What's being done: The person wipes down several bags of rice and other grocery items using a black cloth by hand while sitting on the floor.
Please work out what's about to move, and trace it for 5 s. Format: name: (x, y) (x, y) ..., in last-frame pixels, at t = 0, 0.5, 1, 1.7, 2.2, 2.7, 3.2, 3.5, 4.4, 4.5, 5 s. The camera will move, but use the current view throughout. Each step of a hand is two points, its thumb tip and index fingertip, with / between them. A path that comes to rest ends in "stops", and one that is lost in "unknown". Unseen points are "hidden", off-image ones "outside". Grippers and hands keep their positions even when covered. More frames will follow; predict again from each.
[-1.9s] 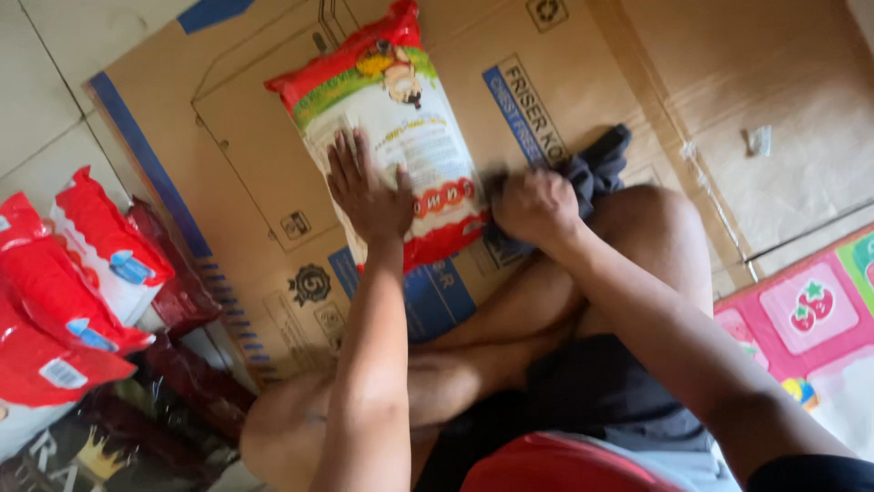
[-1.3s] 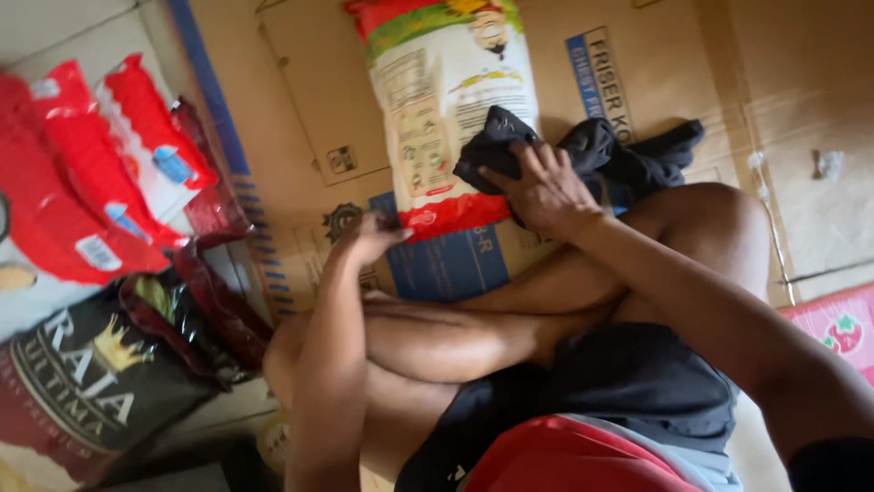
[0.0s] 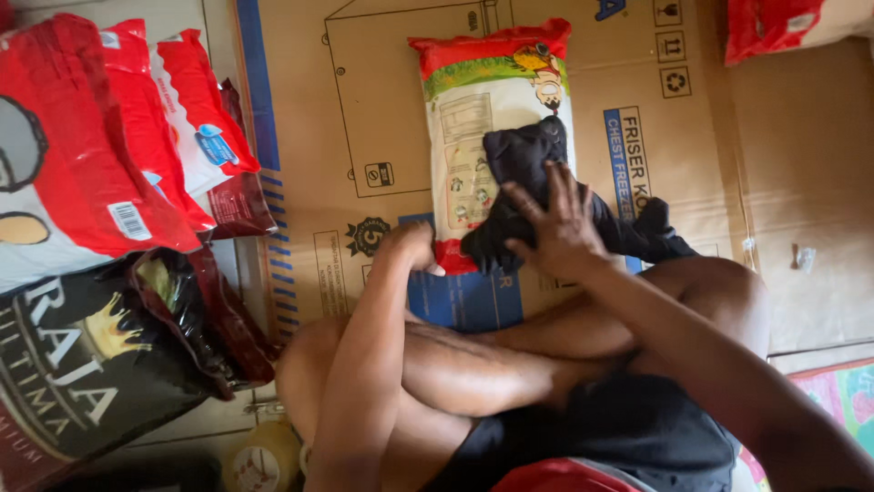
red and white rice bag: (494, 137) (497, 159) (498, 163) (509, 146) (496, 154) (498, 152) (498, 152) (499, 139) (503, 158) (504, 157) (501, 143)
black cloth: (546, 191) (510, 96) (489, 47) outside (493, 74) (483, 56) (527, 84) (581, 195) (524, 75) (547, 74) (591, 253)
left hand: (443, 285)/(428, 263) (456, 244)/(440, 230) (473, 241)/(445, 228) (469, 237)/(451, 231) (476, 226)/(447, 222) (468, 211)/(425, 229) (493, 270)/(487, 222) (475, 237)/(429, 207) (479, 256)/(432, 205) (481, 255)/(429, 201) (471, 264)/(430, 207)
right hand: (516, 245)/(514, 189) (460, 129)/(480, 66) (407, 76)/(412, 38) outside (429, 114)/(440, 45) (412, 74)/(432, 31) (509, 93)/(533, 45) (558, 256)/(546, 209) (504, 40)/(532, 28) (542, 47)/(564, 30) (589, 248)/(609, 238)

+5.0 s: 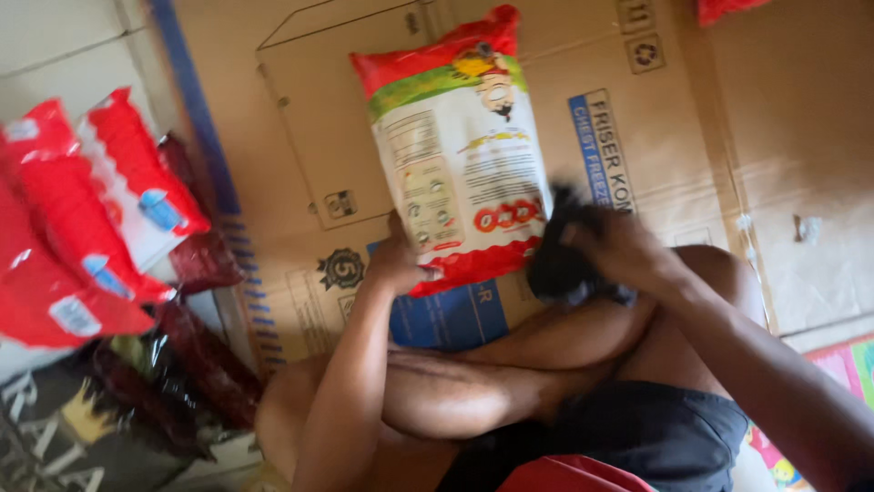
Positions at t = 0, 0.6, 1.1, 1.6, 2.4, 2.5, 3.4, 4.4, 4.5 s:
black cloth: (571, 253) (486, 108) (493, 221) (637, 148) (487, 221) (495, 223) (499, 239) (427, 90) (422, 87)
left hand: (448, 279)/(400, 223) (366, 249)/(314, 190) (366, 248)/(311, 200) (367, 226)/(311, 191) (362, 235)/(311, 203) (363, 236)/(311, 204) (427, 276)/(414, 261) (444, 262)/(413, 260) (445, 262)/(416, 257)
right hand: (567, 249)/(590, 233) (401, 136)/(410, 80) (491, 291)/(433, 286) (612, 166)/(637, 129) (427, 291)/(404, 288) (453, 281)/(429, 272) (473, 257)/(450, 208) (377, 108)/(402, 45) (359, 109)/(380, 45)

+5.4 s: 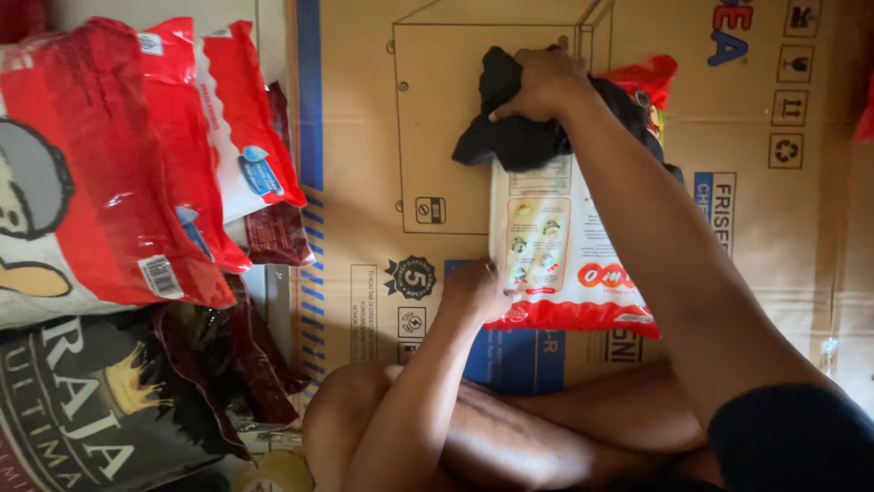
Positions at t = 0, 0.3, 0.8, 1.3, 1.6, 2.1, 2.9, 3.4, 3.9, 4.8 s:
black cloth: (546, 112) (558, 93) (556, 132) (543, 81) (560, 138) (581, 287) (586, 133) (644, 105) (652, 308) (535, 131)
left hand: (529, 303)/(494, 287) (528, 305)/(496, 290) (528, 302)/(496, 291) (527, 303)/(498, 291) (500, 293)/(479, 277) (476, 261)/(438, 237) (519, 289)/(483, 247) (524, 288)/(490, 254) (523, 288)/(489, 252) (519, 290)/(486, 266)
right hand: (486, 127)/(513, 68) (472, 59)/(512, 41) (521, 176)/(545, 77) (476, 51)/(524, 32) (496, 171)/(527, 86) (544, 339)/(551, 279) (544, 149)/(591, 87) (632, 88)/(690, 83) (613, 333)/(660, 303) (490, 156)/(511, 86)

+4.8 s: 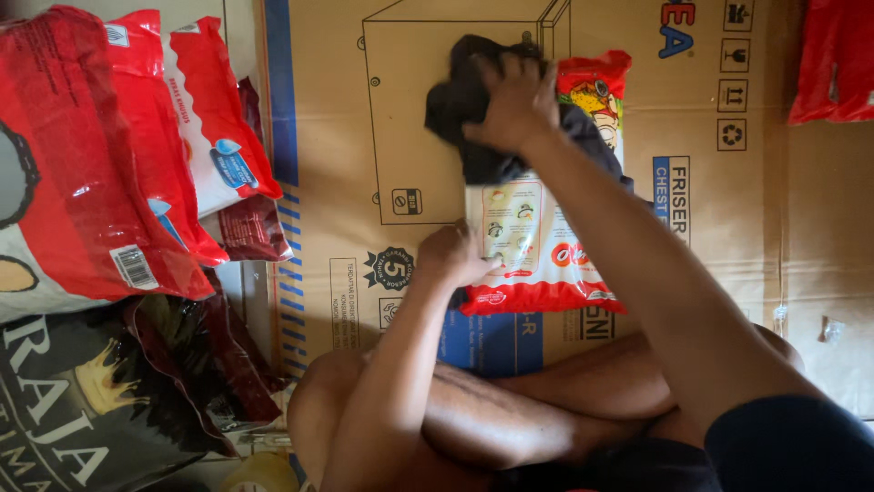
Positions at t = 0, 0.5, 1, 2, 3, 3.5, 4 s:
red and white rice bag: (533, 191) (547, 176) (547, 176) (551, 193) (539, 187) (543, 184) (542, 163)
black cloth: (505, 116) (537, 279) (569, 276) (689, 238) (526, 93) (605, 96) (602, 235)
left hand: (498, 270)/(465, 249) (441, 228)/(410, 218) (458, 229)/(421, 214) (489, 279)/(456, 268) (501, 275)/(470, 259) (501, 274)/(471, 261) (515, 254)/(469, 225)
right hand: (463, 142)/(481, 74) (507, 325)/(498, 274) (525, 320)/(538, 257) (675, 276)/(694, 261) (493, 89)/(517, 65) (603, 85)/(615, 55) (589, 255)/(619, 205)

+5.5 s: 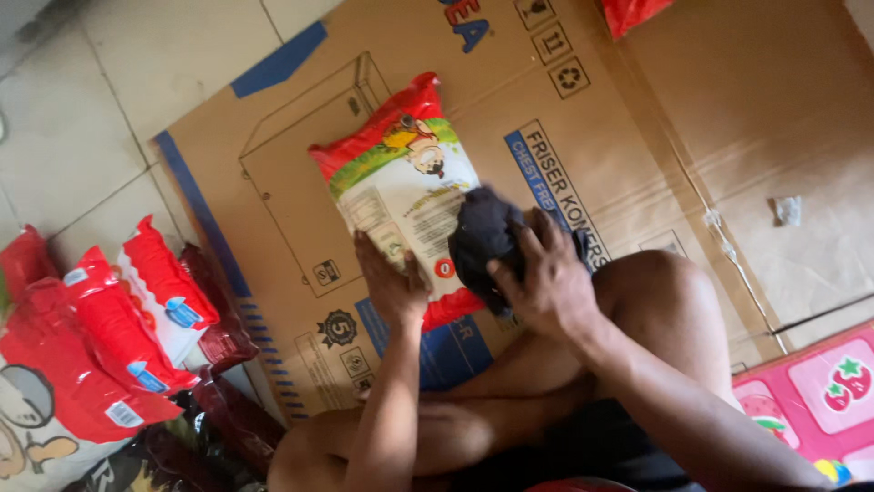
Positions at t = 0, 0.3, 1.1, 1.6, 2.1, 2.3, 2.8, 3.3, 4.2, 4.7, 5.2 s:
red and white rice bag: (407, 202) (392, 198) (424, 225) (407, 220) (416, 220) (416, 220) (411, 233) (405, 232) (381, 232) (379, 250) (379, 250)
black cloth: (503, 249) (444, 209) (367, 162) (432, 186) (417, 293) (422, 318) (525, 248) (507, 259) (386, 310) (466, 341) (466, 338)
left hand: (411, 258)/(363, 238) (418, 261)/(362, 240) (406, 264)/(363, 245) (406, 267)/(362, 249) (385, 333)/(377, 316) (389, 356)/(390, 336) (417, 348)/(412, 342) (406, 341)/(401, 327) (421, 349)/(418, 350) (366, 365)/(361, 356) (352, 352)/(353, 347)
right hand: (495, 280)/(508, 238) (423, 237)/(430, 197) (333, 179)/(347, 133) (413, 190)/(441, 147) (423, 342)/(389, 303) (420, 362)/(371, 337) (552, 260)/(517, 231) (492, 303)/(486, 254) (383, 327)/(348, 301) (428, 374)/(409, 352) (446, 375)/(416, 355)

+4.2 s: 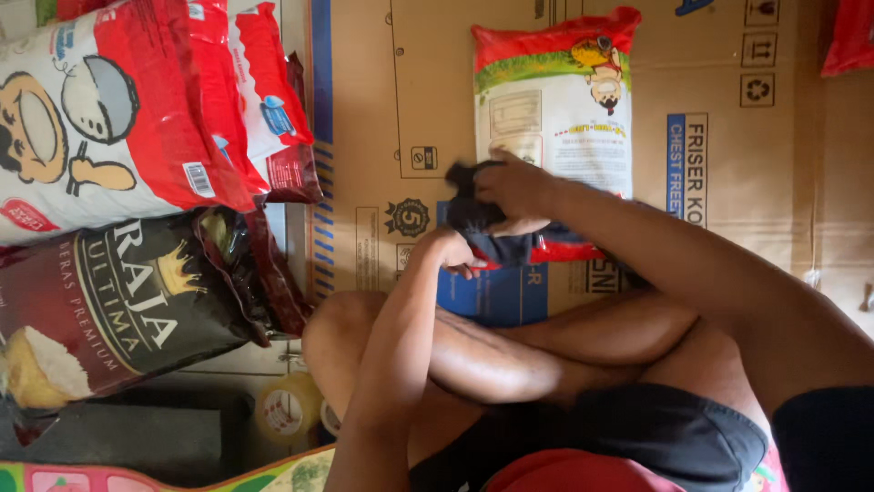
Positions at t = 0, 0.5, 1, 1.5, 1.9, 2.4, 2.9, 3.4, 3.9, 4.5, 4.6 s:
red and white rice bag: (554, 130) (552, 143) (552, 143) (555, 147) (551, 152) (555, 163) (572, 149) (571, 156) (565, 170) (593, 141) (596, 137)
black cloth: (489, 216) (553, 281) (554, 277) (571, 270) (581, 267) (736, 259) (747, 255) (741, 260) (687, 272) (702, 135) (693, 135)
left hand: (489, 273)/(478, 274) (425, 264)/(419, 255) (424, 243)/(422, 240) (473, 266)/(474, 260) (461, 275)/(460, 266) (475, 266)/(466, 254) (482, 267)/(473, 250) (499, 273)/(473, 257) (449, 210)/(424, 187) (551, 181)/(516, 130) (553, 173)/(514, 129)
right hand: (479, 231)/(454, 189) (497, 296)/(485, 268) (513, 305)/(492, 273) (515, 279)/(489, 265) (521, 286)/(505, 258) (652, 251)/(656, 248) (651, 256)/(694, 235) (608, 262)/(641, 238) (562, 280)/(573, 264) (661, 62)/(707, 40) (683, 47)/(718, 32)

